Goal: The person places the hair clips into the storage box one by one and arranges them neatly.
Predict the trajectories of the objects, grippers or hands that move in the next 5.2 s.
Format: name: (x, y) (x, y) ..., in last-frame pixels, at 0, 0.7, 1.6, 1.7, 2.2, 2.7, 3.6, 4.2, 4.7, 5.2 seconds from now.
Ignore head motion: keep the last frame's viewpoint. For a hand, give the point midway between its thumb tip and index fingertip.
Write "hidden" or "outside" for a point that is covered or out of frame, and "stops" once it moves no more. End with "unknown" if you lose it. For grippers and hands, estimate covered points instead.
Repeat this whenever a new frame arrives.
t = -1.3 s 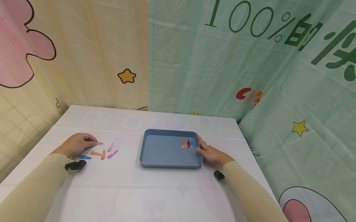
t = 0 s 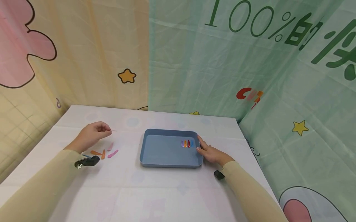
pink hair clip: (111, 131) (123, 127) (130, 128) (132, 129) (145, 129) (157, 130) (172, 134) (177, 134) (179, 139) (179, 141)
left hand: (108, 133) (120, 128) (133, 129) (135, 129) (146, 128) (158, 130) (173, 134) (178, 135) (179, 138) (179, 141)

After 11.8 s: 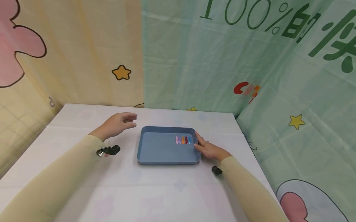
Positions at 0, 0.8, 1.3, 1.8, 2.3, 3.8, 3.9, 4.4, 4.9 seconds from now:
blue hair clip: (81, 156) (81, 156) (81, 156) (82, 156) (83, 155) (81, 149) (82, 147) (92, 142) (101, 136)
left hand: (135, 121) (91, 142) (84, 150) (82, 154) (82, 154) (81, 148) (82, 146) (91, 142) (99, 141)

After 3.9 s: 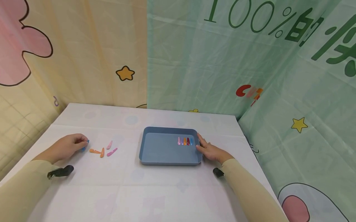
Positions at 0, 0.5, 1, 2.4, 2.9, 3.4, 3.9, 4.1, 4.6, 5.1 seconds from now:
blue hair clip: (85, 146) (95, 141) (105, 136) (126, 131) (137, 129) (153, 130) (164, 129) (168, 130) (173, 131) (175, 134)
left hand: (85, 145) (94, 141) (102, 140) (125, 131) (137, 129) (151, 131) (164, 130) (167, 130) (173, 132) (175, 135)

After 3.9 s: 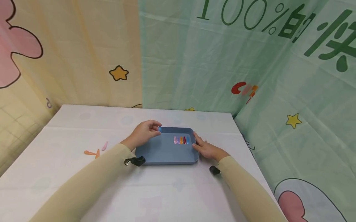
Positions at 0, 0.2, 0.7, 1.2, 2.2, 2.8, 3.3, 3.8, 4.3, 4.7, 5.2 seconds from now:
blue hair clip: (160, 129) (163, 130) (169, 131) (171, 133) (173, 138) stops
left hand: (159, 130) (163, 130) (169, 132) (171, 134) (172, 139) stops

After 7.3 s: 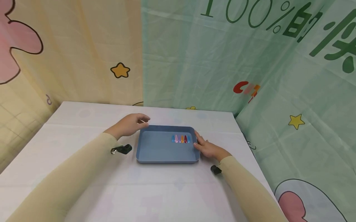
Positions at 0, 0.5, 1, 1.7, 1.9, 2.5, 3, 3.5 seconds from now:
left hand: (147, 122) (108, 132) (85, 146) (74, 156) (73, 156) (78, 155) (83, 155) (88, 154)

